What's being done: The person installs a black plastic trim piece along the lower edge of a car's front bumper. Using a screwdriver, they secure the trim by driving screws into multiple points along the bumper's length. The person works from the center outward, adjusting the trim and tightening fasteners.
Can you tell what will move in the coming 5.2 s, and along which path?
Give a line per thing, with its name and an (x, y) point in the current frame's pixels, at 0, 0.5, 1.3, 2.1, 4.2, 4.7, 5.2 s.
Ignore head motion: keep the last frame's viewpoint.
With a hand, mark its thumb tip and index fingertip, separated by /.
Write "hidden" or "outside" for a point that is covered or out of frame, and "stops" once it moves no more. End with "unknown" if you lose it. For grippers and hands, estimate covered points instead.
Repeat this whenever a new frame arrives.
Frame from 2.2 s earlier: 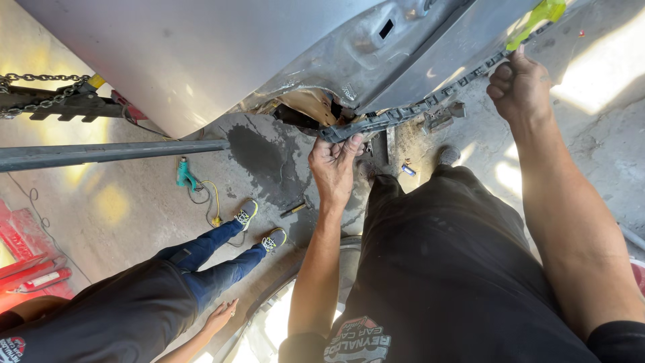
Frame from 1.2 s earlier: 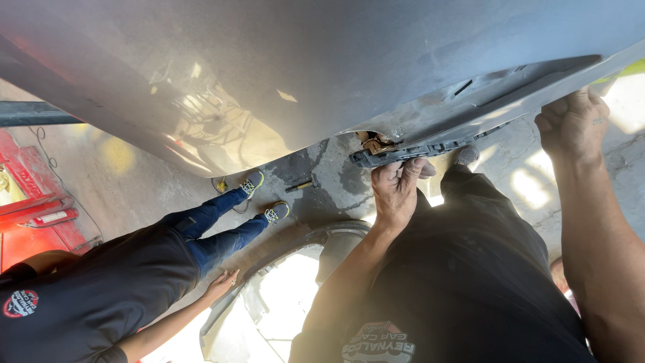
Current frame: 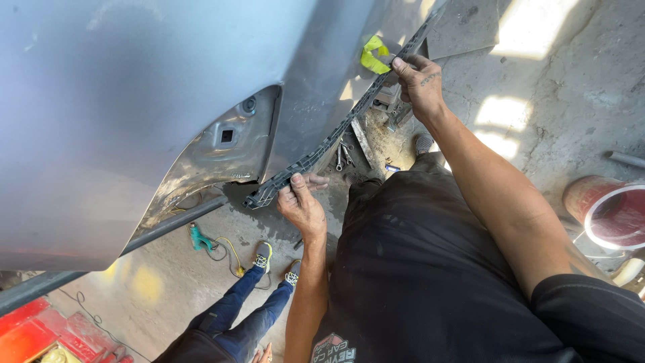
black plastic trim bracket: (339, 132) (331, 144) (327, 156) (331, 149) hidden hidden hidden
left hand: (295, 173)/(308, 175) (298, 173)/(309, 178) (310, 167)/(320, 167) (294, 171)/(304, 166) (233, 226)/(237, 219) (233, 234)/(239, 231) (220, 219)/(221, 217)
right hand: (395, 60)/(400, 58) (394, 59)/(415, 39) (360, 107)/(374, 118) (341, 123)/(360, 136) unknown

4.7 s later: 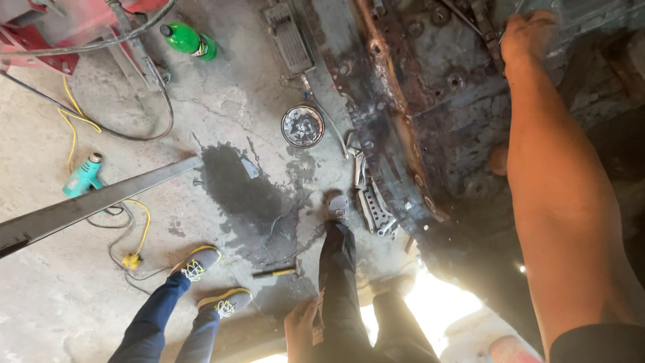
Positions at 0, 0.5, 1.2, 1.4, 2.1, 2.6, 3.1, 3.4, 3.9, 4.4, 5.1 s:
left hand: (314, 299)/(317, 293) (341, 288)/(342, 285) outside outside outside outside outside outside outside outside outside

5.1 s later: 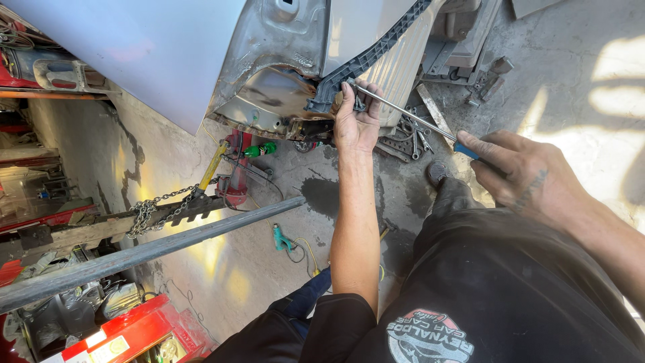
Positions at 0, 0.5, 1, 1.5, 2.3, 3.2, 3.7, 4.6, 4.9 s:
long screwdriver with blue and black handle: (443, 134) (446, 135) (451, 132) (455, 132) (454, 129) (454, 125) (450, 132) (458, 125) (454, 125)
left hand: (343, 87)/(356, 82) (350, 91)/(359, 83) (349, 91)/(355, 87) (356, 88)/(359, 84) (352, 90)/(351, 84) (352, 88)/(353, 86) (356, 85)/(361, 83) (357, 85)/(370, 84) (375, 90)/(393, 88)
right hand: (477, 171)/(464, 142) (489, 180)/(483, 166) (493, 174)/(479, 149) (490, 168)/(474, 136) (488, 164)/(473, 135) (492, 158)/(474, 127) (496, 169)/(473, 142) (510, 167)/(488, 125) (502, 146)/(486, 126)

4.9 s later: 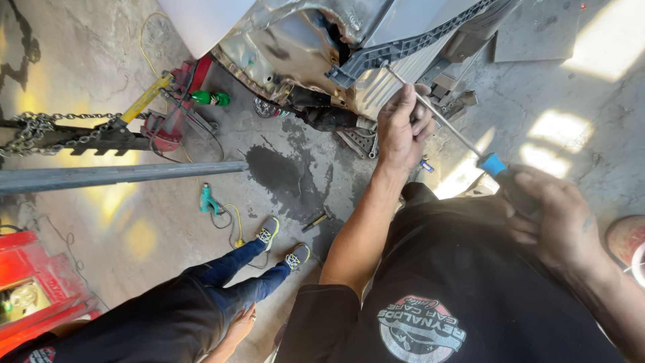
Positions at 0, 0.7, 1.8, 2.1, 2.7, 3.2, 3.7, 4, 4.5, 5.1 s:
long screwdriver with blue and black handle: (474, 150) (471, 149) (477, 145) (474, 147) (477, 142) (477, 138) (477, 140) (474, 143) (473, 143) (473, 134)
left hand: (405, 86)/(423, 91) (408, 80)/(420, 90) (349, 52)/(345, 61) (349, 54)/(342, 57) (352, 51)/(349, 51) (352, 49)/(350, 51) (350, 50)/(343, 52) (352, 51)/(349, 50) stops
right hand: (518, 186)/(501, 161) (500, 207)/(506, 169) (496, 186)/(502, 147) (503, 182)/(502, 159) (507, 184)/(518, 154) (504, 179)/(516, 150) (501, 181)/(511, 150) (500, 170)/(489, 169) (499, 173)/(491, 161) (498, 158)/(486, 153)

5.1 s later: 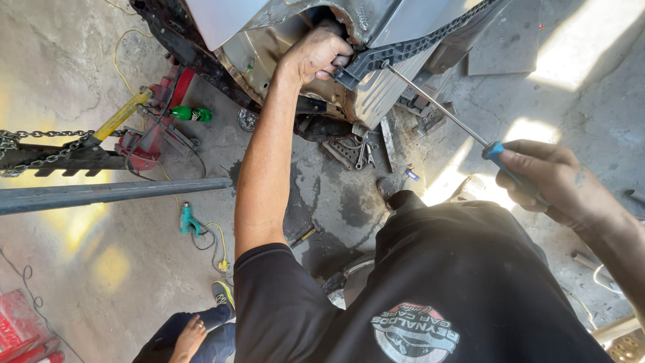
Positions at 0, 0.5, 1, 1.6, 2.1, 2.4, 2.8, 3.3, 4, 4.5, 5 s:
right hand: (502, 156)/(487, 154) (500, 159)/(487, 153) (494, 164)/(482, 159) (499, 177)/(506, 151) (495, 179)/(504, 151) (494, 165)/(490, 150) (494, 166)/(492, 146) (497, 165)/(496, 149) (500, 166)/(493, 158) (496, 170)/(489, 160) (495, 169)/(487, 160)

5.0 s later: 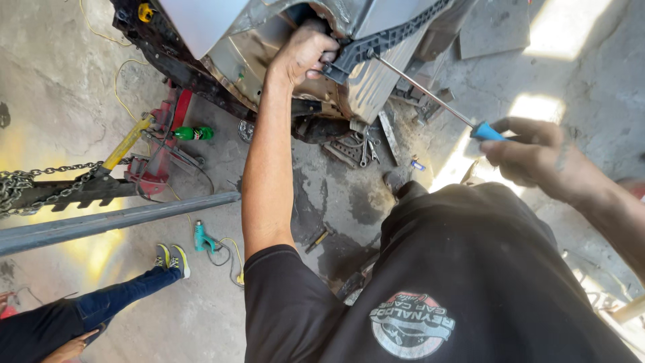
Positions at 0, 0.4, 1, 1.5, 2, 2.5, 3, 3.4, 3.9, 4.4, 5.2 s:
long screwdriver with blue and black handle: (464, 119) (466, 115) (465, 114) (463, 115) (465, 112) (465, 112) (464, 112) (462, 112) (468, 110) (475, 98) (471, 89)
left hand: (333, 47)/(323, 55) (335, 49)/(325, 52) (334, 48)/(323, 55) (334, 50)/(322, 56) (335, 49)/(327, 52) (335, 49)/(326, 53) (335, 47)/(326, 52) (335, 44)/(331, 47) (321, 81)/(325, 80) (366, 51)/(382, 59) (395, 42)/(413, 33)
right hand: (494, 141)/(485, 135) (489, 132)/(480, 138) (497, 138)/(494, 127) (486, 146)/(490, 127) (492, 146)/(494, 120) (494, 147)/(496, 122) (493, 141)/(494, 123) (489, 130)/(478, 127) (493, 127)/(487, 132) (496, 118)/(488, 116) (500, 110)/(486, 87)

